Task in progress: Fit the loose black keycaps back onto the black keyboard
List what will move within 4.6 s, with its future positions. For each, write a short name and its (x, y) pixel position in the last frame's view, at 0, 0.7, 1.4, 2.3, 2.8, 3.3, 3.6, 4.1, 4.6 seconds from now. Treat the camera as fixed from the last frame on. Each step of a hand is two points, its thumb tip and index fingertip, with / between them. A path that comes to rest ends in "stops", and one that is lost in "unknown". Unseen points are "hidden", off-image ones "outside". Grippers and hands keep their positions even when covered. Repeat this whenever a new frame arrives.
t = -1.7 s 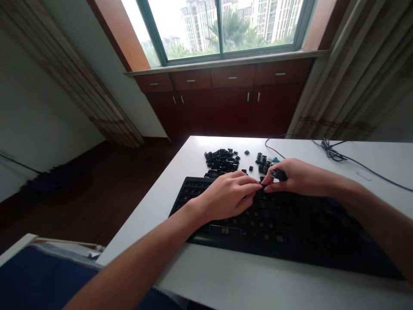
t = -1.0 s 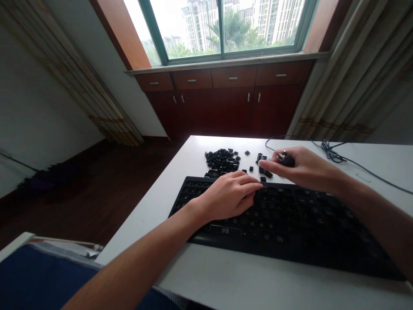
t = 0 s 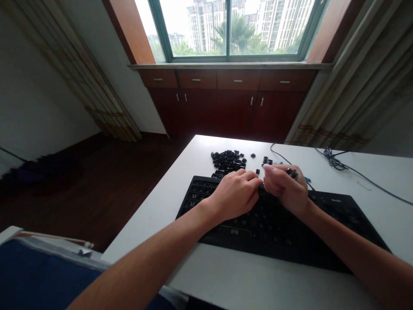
black hand tool with metal end: (291, 174) (293, 179) (303, 178) (291, 170) (304, 159) (301, 164) (297, 170) (284, 170) (292, 168)
left hand: (258, 191)/(261, 189) (271, 194)/(277, 195) (274, 191)/(277, 193) (261, 178)/(266, 176) (281, 208)/(280, 197) (278, 198)/(277, 188) (268, 191)/(266, 186) (268, 192)/(266, 188) (257, 180)/(257, 176)
right hand: (267, 165)/(283, 190) (295, 142)/(315, 166) (303, 138)/(325, 161) (272, 158)/(286, 180) (286, 163)/(296, 168) (285, 174)/(285, 174) (287, 180)/(288, 178) (273, 173)/(272, 171) (280, 171)/(277, 167)

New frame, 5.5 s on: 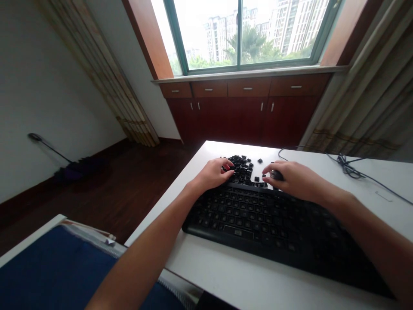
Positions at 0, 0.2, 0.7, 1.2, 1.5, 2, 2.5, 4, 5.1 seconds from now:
black hand tool with metal end: (276, 175) (264, 171) (270, 172) (264, 175) (269, 173) (298, 171) (298, 163) (264, 177) (274, 171)
left hand: (234, 172)/(234, 167) (237, 175)/(235, 168) (241, 175)/(240, 170) (242, 177)/(242, 175) (239, 175)/(241, 173) (240, 175)/(240, 174) (239, 175)/(240, 174) (242, 179)/(241, 178) (241, 178)/(240, 176)
right hand: (265, 179)/(263, 176) (254, 179)/(255, 173) (259, 179)/(260, 177) (258, 183)/(256, 178) (263, 181)/(259, 173) (297, 189)/(294, 181) (292, 175)/(291, 172) (259, 183)/(258, 180) (266, 179)/(267, 177)

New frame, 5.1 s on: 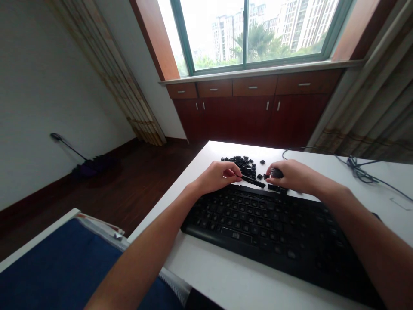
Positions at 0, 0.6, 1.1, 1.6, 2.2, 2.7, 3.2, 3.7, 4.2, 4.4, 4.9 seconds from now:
black hand tool with metal end: (276, 173) (278, 168) (281, 221) (267, 258) (265, 261) (310, 255) (309, 241) (260, 226) (224, 201) (207, 213) (255, 215)
black spacebar keycap: (252, 181) (249, 170) (246, 209) (235, 231) (233, 231) (236, 234) stops
left hand: (242, 180)/(241, 177) (242, 171)/(242, 167) (234, 217)/(240, 211) (218, 238)/(227, 234) (216, 235)/(227, 232) (215, 238)/(223, 219) (211, 235)/(222, 221) (209, 236)/(221, 224) (193, 216)/(200, 205) (193, 217)/(200, 207) (212, 249)/(224, 236)
right hand: (268, 180)/(269, 178) (260, 177)/(259, 173) (262, 219)/(254, 210) (253, 250)/(240, 241) (256, 251)/(238, 241) (272, 229)/(281, 261) (255, 211)/(280, 266) (232, 199)/(250, 244) (196, 192)/(213, 223) (194, 198)/(212, 228) (223, 202)/(241, 240)

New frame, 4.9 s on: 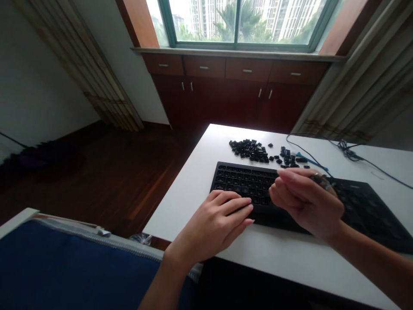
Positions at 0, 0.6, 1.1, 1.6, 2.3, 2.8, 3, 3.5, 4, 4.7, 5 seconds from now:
black hand tool with metal end: (322, 183) (296, 183) (375, 151) (314, 141) (290, 152) (293, 150) (293, 150) (295, 146) (313, 136) (322, 130) (322, 130)
black double-length keycap: hidden hidden hidden hidden hidden (283, 150) (282, 150) (283, 147) (284, 140) (291, 134) (293, 133)
left hand: (250, 224)/(259, 212) (244, 219)/(254, 203) (259, 218)/(268, 209) (269, 149)/(268, 145) (267, 147)/(262, 147) (269, 151)/(264, 151) (272, 153)/(267, 153) (275, 150)/(273, 151) (283, 143)/(289, 142) (288, 139)/(298, 130) (290, 136)/(295, 132)
right hand: (278, 175)/(300, 208) (268, 171)/(288, 201) (333, 152)/(350, 173) (302, 146)/(304, 149) (290, 154)/(279, 148) (288, 153)/(282, 148) (289, 152)/(282, 148) (287, 149)/(285, 150) (294, 143)/(287, 141) (301, 138)/(293, 135) (301, 136)/(293, 137)

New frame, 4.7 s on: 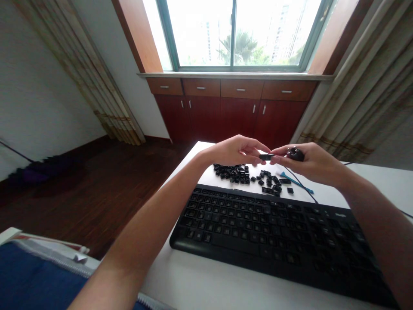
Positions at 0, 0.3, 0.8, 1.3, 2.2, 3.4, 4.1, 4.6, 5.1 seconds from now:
black hand tool with metal end: (296, 154) (295, 154) (293, 155) (293, 155) (294, 152) outside outside outside outside
black double-length keycap: (265, 157) (267, 156) (264, 158) (266, 160) (270, 161) (399, 263) (396, 266) (396, 270) (396, 267)
left hand: (260, 164)/(273, 153) (262, 160)/(270, 155) (264, 168)/(267, 154) (262, 169)/(265, 155) (275, 171)/(271, 170) (294, 275)/(305, 208) (296, 273)/(305, 211) stops
right hand: (273, 163)/(271, 157) (273, 161)/(271, 159) (271, 163)/(269, 158) (271, 166)/(270, 158) (269, 158)/(273, 155) outside/(412, 275) outside/(406, 278) (410, 300)/(411, 286) outside

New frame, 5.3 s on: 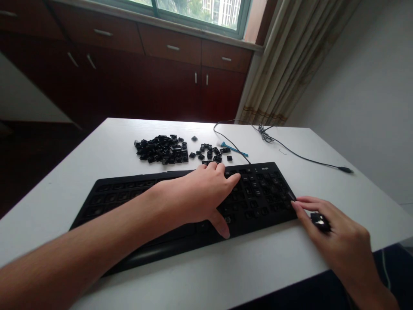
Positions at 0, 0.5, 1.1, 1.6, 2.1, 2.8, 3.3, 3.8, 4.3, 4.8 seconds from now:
black hand tool with metal end: (321, 222) (324, 222) (323, 219) (320, 219) (374, 211) (363, 179) (335, 185) (246, 151) (221, 149) (219, 147)
left hand: (230, 234)/(239, 178) (230, 234)/(238, 178) (229, 233)/(239, 177) (229, 235)/(238, 177) (229, 234)/(239, 176) (231, 236)/(240, 177) (231, 242)/(240, 176) (189, 151)/(195, 141) (199, 154)/(205, 146) (205, 146)/(210, 144)
right hand: (299, 210)/(298, 206) (301, 209)/(300, 198) (300, 207)/(299, 201) (297, 207)/(297, 202) (344, 183)/(356, 217) (327, 155)/(344, 192) (307, 169)/(322, 197) (230, 151)/(233, 156) (213, 153)/(220, 155) (215, 155)/(221, 153)

